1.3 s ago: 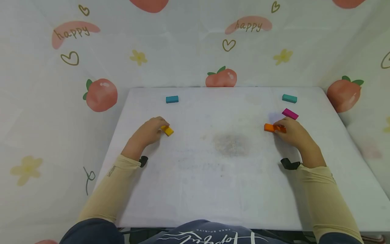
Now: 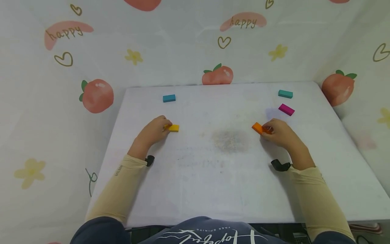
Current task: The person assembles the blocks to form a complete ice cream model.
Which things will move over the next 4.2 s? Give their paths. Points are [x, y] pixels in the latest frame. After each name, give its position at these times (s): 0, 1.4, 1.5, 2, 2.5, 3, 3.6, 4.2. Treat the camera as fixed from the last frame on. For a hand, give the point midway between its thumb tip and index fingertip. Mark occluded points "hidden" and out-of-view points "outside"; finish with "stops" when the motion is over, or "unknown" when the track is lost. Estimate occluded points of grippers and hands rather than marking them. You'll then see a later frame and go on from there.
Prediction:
orange rectangular block: [260, 129] [245, 134] [244, 134] [238, 136] [232, 139] [228, 141] stops
yellow rectangular block: [173, 128] [193, 126] [194, 126] [199, 126] [202, 125] stops
left hand: [168, 129] [188, 126] [189, 126] [194, 126] [197, 126] stops
right hand: [261, 132] [246, 138] [245, 139] [239, 141] [230, 144] [227, 145] [206, 126] [207, 126]

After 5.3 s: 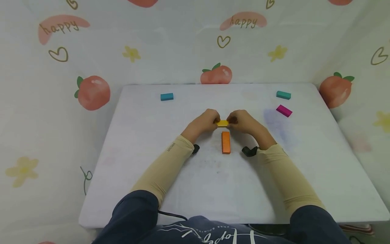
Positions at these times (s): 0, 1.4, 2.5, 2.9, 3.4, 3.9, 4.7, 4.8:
magenta rectangular block: [284, 110] [284, 110] [284, 110] [284, 110] [283, 111] [283, 111] [274, 113] [272, 113]
right hand: [226, 125] [231, 130] [289, 112] [288, 112] [288, 112] [288, 113] [279, 114] [277, 115]

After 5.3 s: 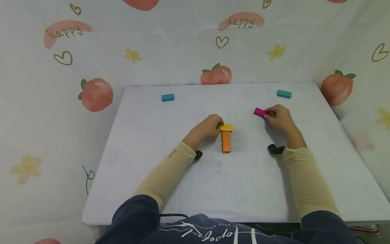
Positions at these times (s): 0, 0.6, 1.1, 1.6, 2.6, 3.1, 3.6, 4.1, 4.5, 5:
magenta rectangular block: [261, 113] [249, 114] [240, 116] [232, 119] [227, 121] stops
right hand: [265, 114] [253, 115] [243, 116] [236, 119] [230, 121] [229, 122] [228, 123] [230, 122] [255, 104] [288, 91]

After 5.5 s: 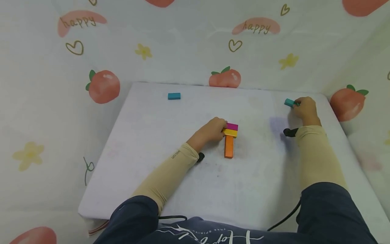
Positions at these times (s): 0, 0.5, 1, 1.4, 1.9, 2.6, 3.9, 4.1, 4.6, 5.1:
teal green rectangular block: [291, 103] [288, 104] [278, 105] [268, 107] [253, 110] [239, 115] [232, 118] stops
left hand: [223, 133] [224, 132] [224, 133] [224, 133] [224, 133] [224, 133] [227, 119] [228, 120] [227, 122] [226, 126]
right hand: [297, 103] [294, 104] [283, 105] [272, 107] [256, 111] [241, 115] [236, 118] stops

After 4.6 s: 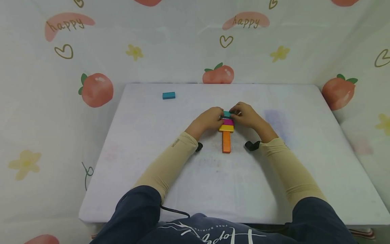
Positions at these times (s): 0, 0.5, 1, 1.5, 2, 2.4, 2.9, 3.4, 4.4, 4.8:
blue rectangular block: [169, 95] [169, 95] [169, 95] [169, 95] [169, 95] [170, 95] [170, 96] [174, 98] [178, 100] [182, 101]
left hand: [222, 119] [222, 122] [221, 124] [214, 118] [187, 104] [167, 96] [163, 94] [167, 99] [172, 102] [176, 103]
right hand: [229, 114] [229, 116] [228, 117] [227, 124] stops

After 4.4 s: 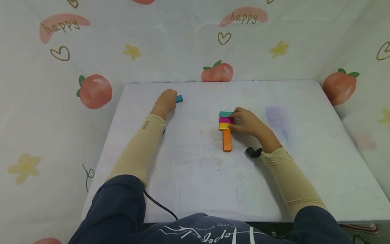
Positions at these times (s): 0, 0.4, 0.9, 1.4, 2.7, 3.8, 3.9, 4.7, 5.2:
blue rectangular block: [177, 100] [181, 100] [189, 102] [195, 104] [215, 107] [219, 108] [219, 108] [224, 109] [227, 108]
left hand: [171, 101] [175, 103] [183, 105] [190, 106] [209, 109] [214, 113] [214, 113] [217, 112] [221, 113]

